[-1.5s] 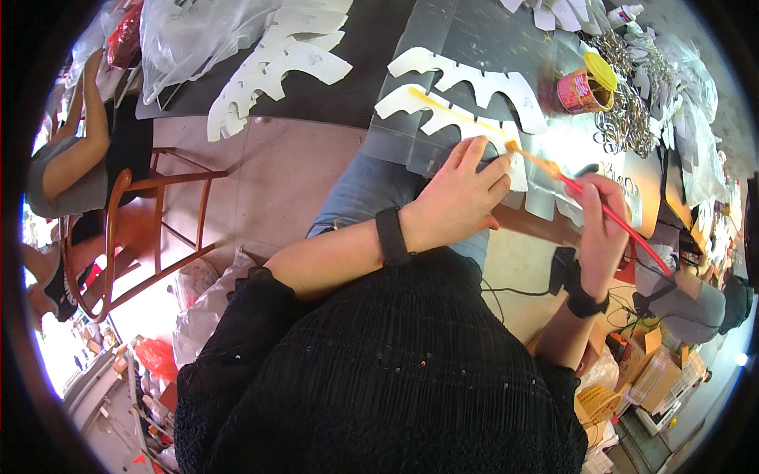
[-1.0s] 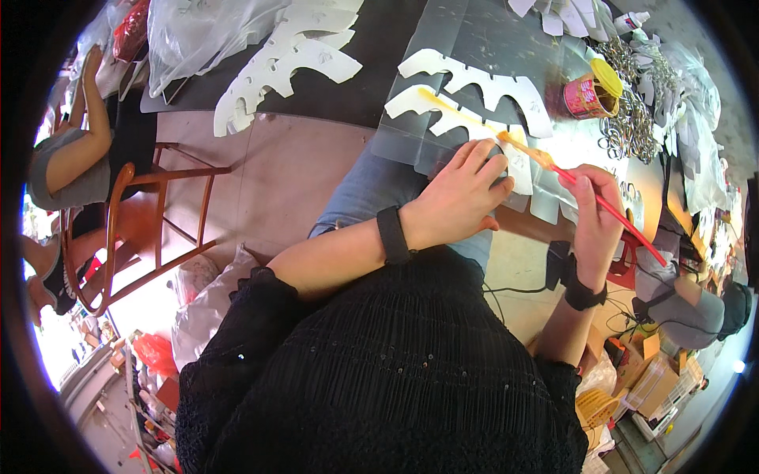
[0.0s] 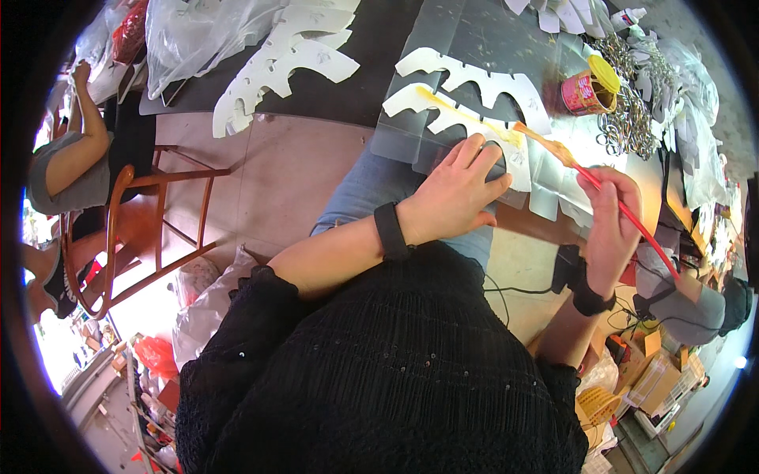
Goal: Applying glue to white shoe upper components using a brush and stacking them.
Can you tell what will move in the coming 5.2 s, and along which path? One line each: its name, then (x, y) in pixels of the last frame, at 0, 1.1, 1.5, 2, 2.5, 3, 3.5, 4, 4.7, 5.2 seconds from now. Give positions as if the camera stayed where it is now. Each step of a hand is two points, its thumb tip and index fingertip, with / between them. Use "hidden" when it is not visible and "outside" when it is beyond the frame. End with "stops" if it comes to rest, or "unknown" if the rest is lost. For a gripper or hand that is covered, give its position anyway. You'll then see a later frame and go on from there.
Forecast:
red-handled glue brush: (600, 188) (595, 186) (565, 168) (580, 182) (607, 183) (668, 134) (642, 111) (685, 139) (687, 166) (695, 166)
left hand: (489, 220)/(511, 179) (485, 220)/(509, 180) (481, 219)/(499, 178) (469, 207)/(477, 157) (469, 216)/(480, 157) (470, 216)/(480, 156) unknown
right hand: (606, 182)/(599, 174) (594, 177)/(588, 170) (567, 158)/(560, 150) (576, 173)/(574, 166) (628, 189)/(616, 177) (657, 114)/(649, 117) (622, 93)/(621, 102) (693, 123)/(679, 125) (700, 167)/(689, 156) (714, 189)/(701, 165)

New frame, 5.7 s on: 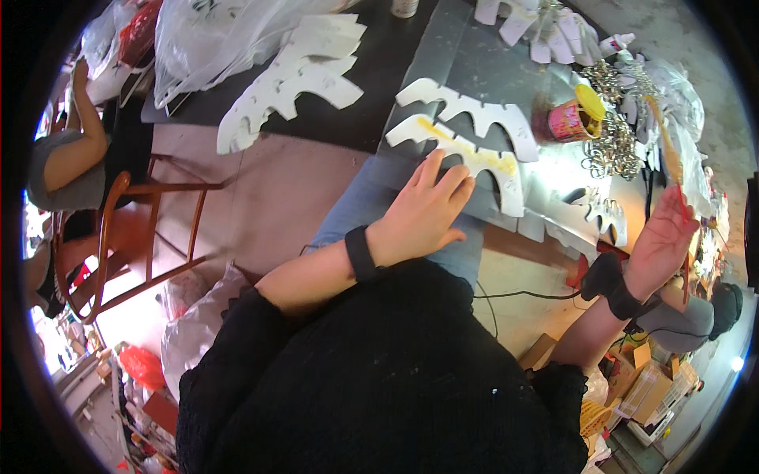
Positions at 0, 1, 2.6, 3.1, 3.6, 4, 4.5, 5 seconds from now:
red-handled glue brush: (681, 190) (541, 182) (558, 185) (548, 177) (535, 183) (546, 187) (536, 165) (547, 173)
left hand: (457, 236)/(471, 182) (454, 234)/(468, 184) (455, 227)/(459, 180) (442, 218)/(450, 176) stops
right hand: (697, 233)/(689, 206) (543, 173)/(534, 166) (573, 180)/(560, 171) (549, 166)/(540, 160) (526, 174)/(519, 169) (537, 182)/(530, 174) (531, 155)/(522, 147) (538, 163)/(532, 155)

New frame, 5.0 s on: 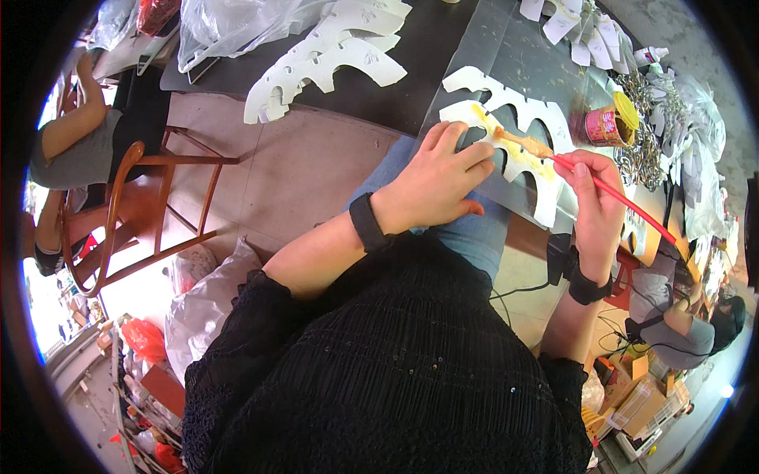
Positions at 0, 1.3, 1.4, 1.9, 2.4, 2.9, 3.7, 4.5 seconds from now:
red-handled glue brush: (588, 177) (591, 184) (592, 178) (611, 191) (573, 152) (580, 156) (570, 148) (586, 164)
right hand: (581, 165)/(575, 157) (589, 169)/(578, 165) (593, 167)/(582, 163) (619, 185)/(607, 177) (572, 140)/(560, 135) (578, 141)/(568, 138) (567, 134)/(554, 131) (581, 152)/(571, 148)

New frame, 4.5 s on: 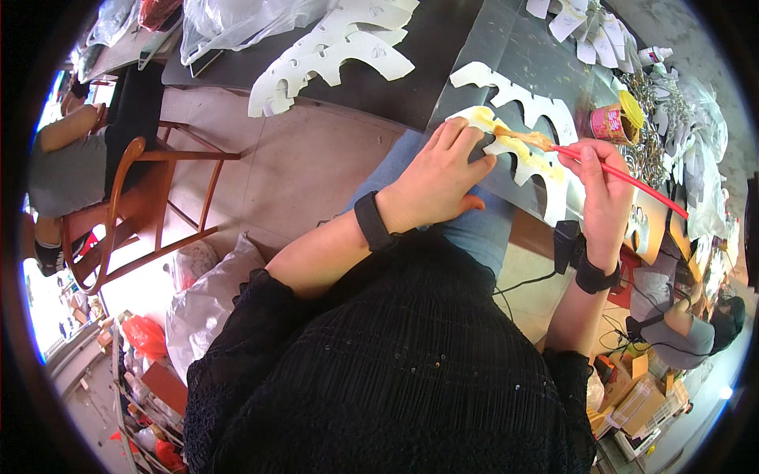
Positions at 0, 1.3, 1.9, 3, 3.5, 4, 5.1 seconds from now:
red-handled glue brush: (593, 162) (580, 151) (600, 170) (622, 210) (616, 215) (622, 223) (630, 224)
right hand: (588, 150)/(578, 146) (570, 140)/(564, 132) (596, 158)/(588, 151) (623, 200)/(615, 191) (627, 209)/(616, 201) (632, 218)/(622, 210) (641, 228)/(635, 216)

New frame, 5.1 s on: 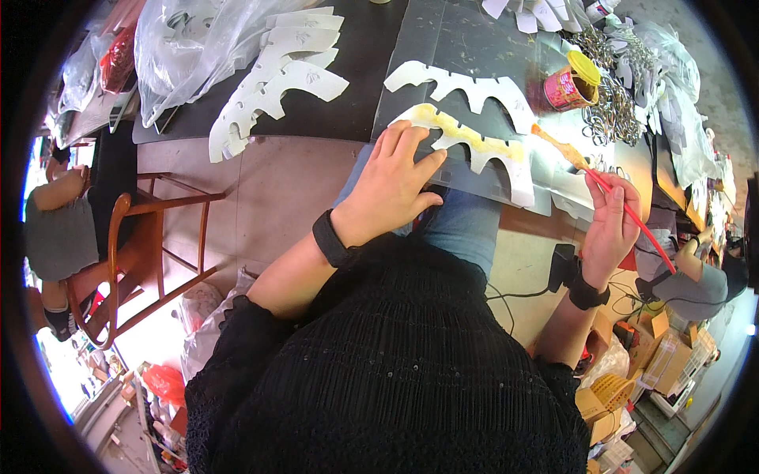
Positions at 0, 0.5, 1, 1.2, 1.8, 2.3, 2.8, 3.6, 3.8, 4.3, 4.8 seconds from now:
red-handled glue brush: (606, 187) (609, 190) (605, 192) (587, 191) (656, 140) (621, 105) (620, 103) (620, 105) (619, 106) (623, 106) (624, 97)
white notched shoe upper piece: (472, 137) (473, 137) (472, 137) (472, 136) (474, 139) (470, 136) (480, 140) (590, 43) (549, 13) (467, 33) (460, 30)
left hand: (435, 199)/(446, 154) (436, 199)/(446, 153) (435, 199)/(445, 154) (436, 197)/(445, 153) (436, 196)/(440, 155) (418, 143)/(413, 113) (453, 133)/(440, 122) (614, 9)/outside outside (432, 16)/(417, 0) (574, 114)/(543, 55)
right hand: (618, 189)/(609, 178) (621, 192)/(613, 180) (618, 195)/(611, 184) (602, 187)/(594, 177) (660, 130)/(649, 126) (613, 89)/(608, 98) (610, 88)/(605, 97) (607, 90)/(603, 97) (606, 90)/(603, 99) (609, 88)/(605, 99) (608, 81)/(602, 93)

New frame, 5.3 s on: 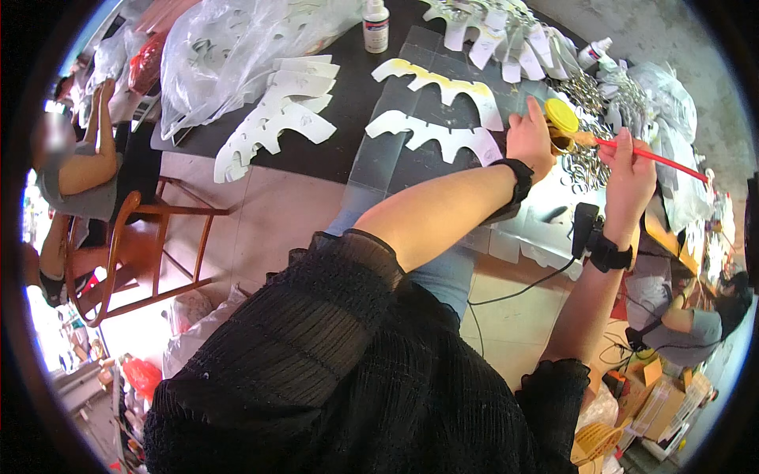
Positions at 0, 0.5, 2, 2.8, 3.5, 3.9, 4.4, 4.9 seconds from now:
red-handled glue brush: (629, 148) (653, 173) (499, 126) (527, 144) (567, 174) (565, 181) stops
left hand: (551, 162)/(528, 100) (548, 154)/(532, 97) (409, 184)/(399, 147) (414, 187)/(408, 148) (409, 183)/(400, 148) (470, 222)/(473, 181) (487, 246)/(497, 201) (490, 240)/(500, 199)
right hand: (621, 132)/(614, 141) (658, 158)/(649, 161) (505, 112)/(490, 116) (534, 130)/(523, 135) (576, 161)/(565, 164) (574, 173)/(562, 173) (572, 175)/(560, 172) (566, 178)/(557, 170)

